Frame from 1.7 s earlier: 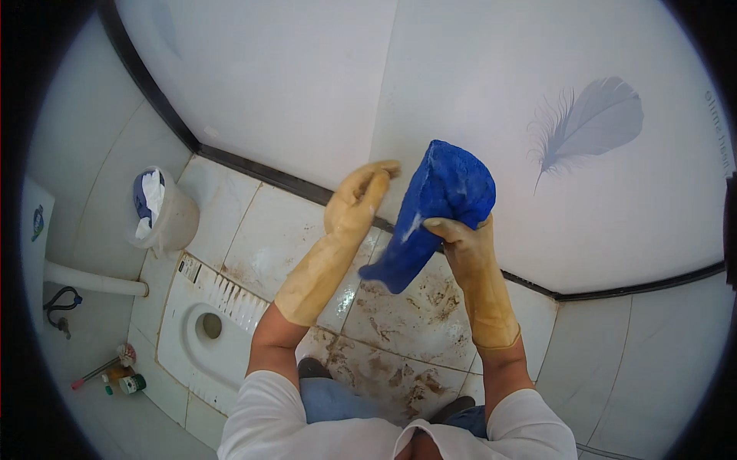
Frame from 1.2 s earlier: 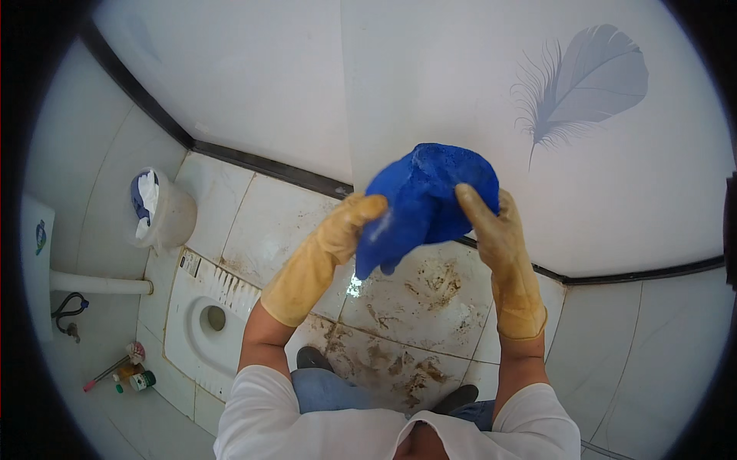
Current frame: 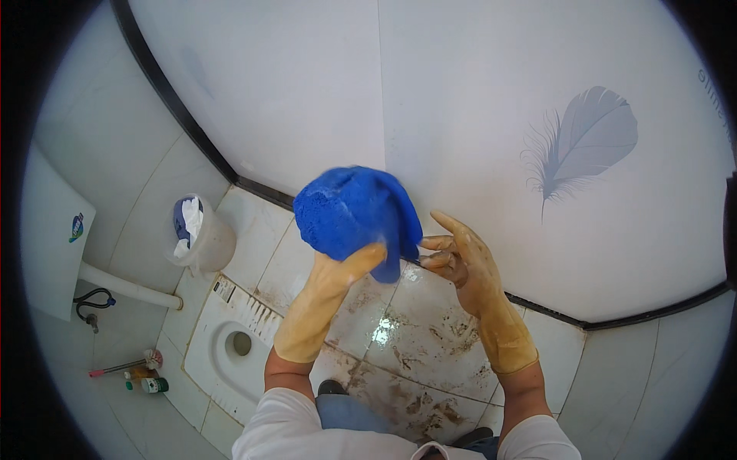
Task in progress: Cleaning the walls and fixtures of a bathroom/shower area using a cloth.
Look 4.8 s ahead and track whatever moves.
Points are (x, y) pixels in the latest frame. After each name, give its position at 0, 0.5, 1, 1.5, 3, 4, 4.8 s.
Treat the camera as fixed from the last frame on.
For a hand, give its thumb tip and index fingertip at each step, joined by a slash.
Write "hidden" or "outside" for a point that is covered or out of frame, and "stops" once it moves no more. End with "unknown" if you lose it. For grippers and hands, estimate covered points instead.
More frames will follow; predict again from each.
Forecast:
blue cleaning cloth: (357, 215) (383, 153) (382, 137) (387, 165) (379, 146) (374, 155) hidden
left hand: (382, 245)/(380, 202) (421, 160)/(420, 154) (416, 155)/(414, 149) (419, 169)/(418, 160) (418, 159)/(412, 148) (412, 167)/(411, 157) unknown
right hand: (462, 231)/(438, 221) (458, 245)/(439, 240) (469, 247)/(447, 240) unknown

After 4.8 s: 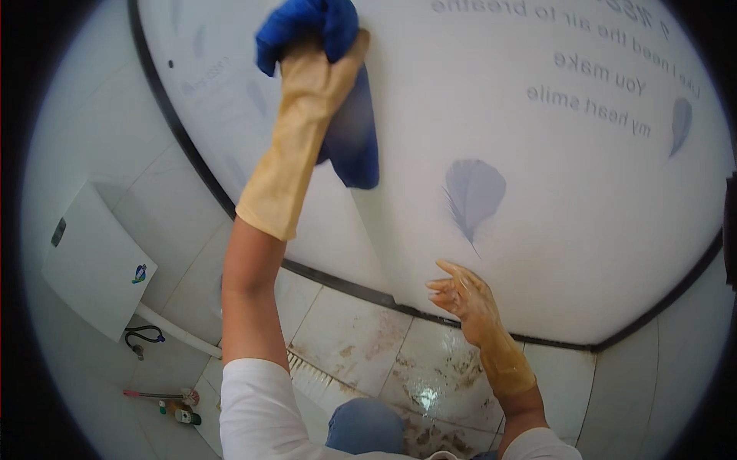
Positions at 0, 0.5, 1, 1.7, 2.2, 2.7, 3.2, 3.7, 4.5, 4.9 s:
blue cleaning cloth: (328, 40) (450, 192) (455, 173) (419, 304) (413, 329) (429, 336) (428, 329) (421, 336) (487, 342) (409, 322)
left hand: (368, 47)/(345, 40) (492, 204)/(492, 177) (492, 192)/(497, 165) (407, 308)/(434, 291) (390, 316)/(410, 322) (427, 337)/(440, 341) (411, 334)/(412, 333) (417, 335)/(434, 340) (390, 285)/(380, 275) (391, 285)/(382, 275)
right hand: (462, 274)/(444, 267) (520, 270)/(501, 259) (520, 269)/(500, 260) (457, 314)/(477, 271) (442, 328)/(442, 304) (444, 335)/(434, 326) (439, 329)/(441, 320) (435, 345)/(418, 333) (498, 322)/(492, 323) (419, 303)/(407, 305)

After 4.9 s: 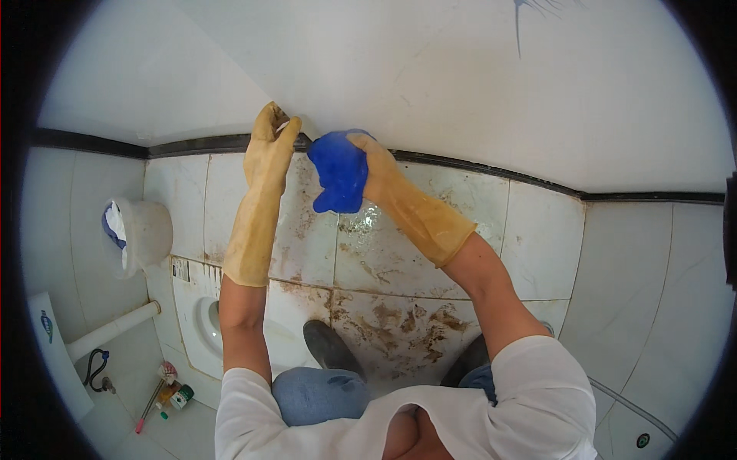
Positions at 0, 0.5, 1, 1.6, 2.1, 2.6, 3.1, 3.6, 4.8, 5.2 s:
blue cleaning cloth: (340, 170) (519, 154) (430, 146) (400, 68) (416, 146) (581, 174) (385, 112) (527, 172) (576, 128) (504, 152)
left hand: (295, 121)/(277, 108) (286, 121)/(269, 109) (291, 119)/(276, 106) (291, 136)/(285, 109) (290, 139)/(289, 103) (296, 139)/(286, 104) (297, 137)/(286, 106) (281, 134)/(266, 111) (299, 134)/(282, 108) (298, 133)/(283, 108)
right hand: (349, 136)/(330, 143) (552, 128)/(539, 117) (405, 161)/(408, 153) (357, 91)/(367, 79) (389, 149)/(395, 156) (550, 175)/(549, 167) (355, 115)/(355, 114) (505, 170)/(504, 175) (512, 105)/(510, 83) (473, 148)/(469, 144)

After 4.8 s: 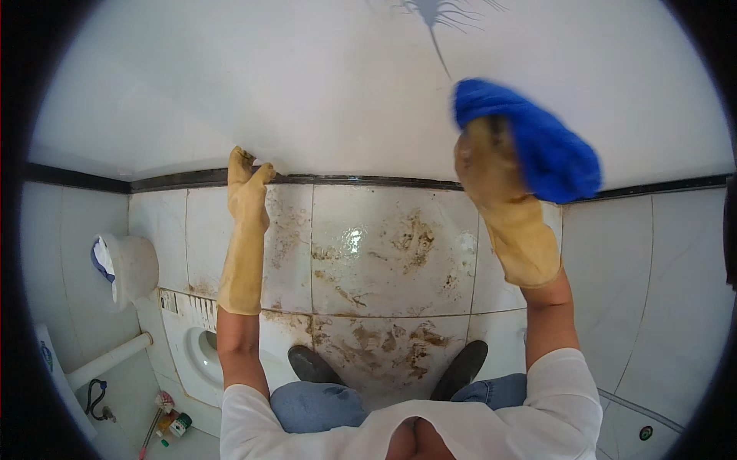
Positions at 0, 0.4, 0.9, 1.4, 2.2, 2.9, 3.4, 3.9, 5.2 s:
blue cleaning cloth: (534, 138) (469, 168) (397, 159) (555, 177) (535, 179) (398, 165) (543, 184) (553, 146) (584, 177)
left hand: (270, 167)/(253, 143) (269, 166)/(255, 141) (263, 172)/(250, 146) (266, 165)/(256, 138) (265, 165)/(252, 141) (258, 169)/(250, 144) (248, 170)/(242, 145) (249, 162)/(241, 147) (243, 156)/(237, 145)
right hand: (466, 123)/(461, 101) (438, 168)/(433, 164) (359, 157)/(346, 147) (518, 172)/(516, 165) (503, 181)/(498, 174) (367, 180)/(368, 184) (518, 186)/(519, 188) (519, 140)/(526, 124) (606, 170)/(619, 178)

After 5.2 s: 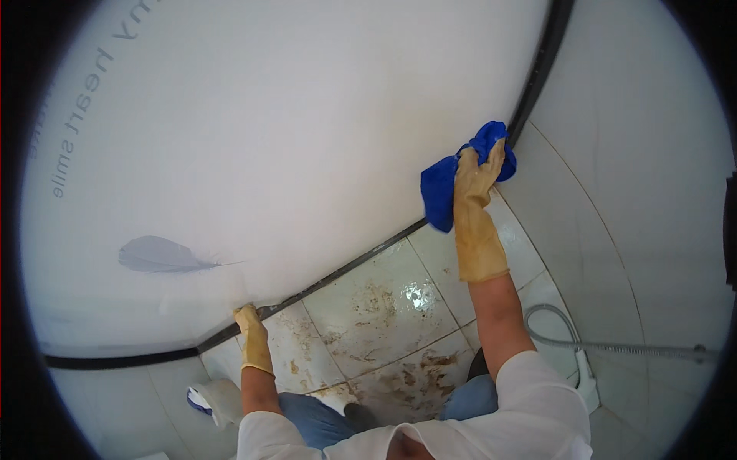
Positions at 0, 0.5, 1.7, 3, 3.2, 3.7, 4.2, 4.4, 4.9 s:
blue cleaning cloth: (455, 172) (365, 205) (438, 122) (469, 211) (483, 203) (481, 153) (481, 209) (456, 208) (473, 192)
left hand: (253, 304)/(247, 299) (251, 301)/(247, 295) (199, 308)/(200, 297) (193, 305)/(194, 295) (195, 303)/(197, 293) (197, 305)/(195, 296) (214, 295)/(211, 286) (184, 316)/(181, 308) (192, 308)/(192, 300)
right hand: (467, 150)/(494, 137) (324, 212)/(345, 173) (382, 149)/(415, 102) (486, 192)/(479, 192) (494, 186)/(489, 189) (507, 129)/(523, 122) (505, 187)/(511, 185) (474, 187)/(469, 187) (493, 175)/(493, 168)

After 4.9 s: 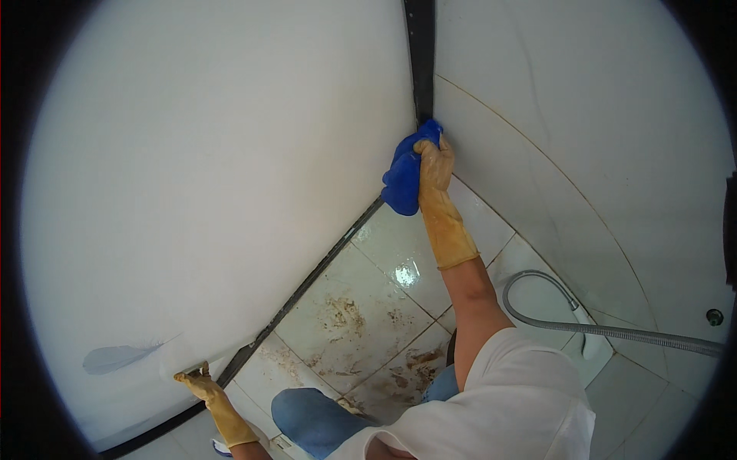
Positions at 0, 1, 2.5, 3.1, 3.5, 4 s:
blue cleaning cloth: (405, 172) (307, 137) (341, 242) (314, 278) (370, 217) (309, 278)
right hand: (423, 146)/(423, 138) (263, 185)/(260, 142) (339, 255)/(342, 249) (330, 276)/(334, 270) (364, 222)/(368, 221) (305, 285)/(308, 279)

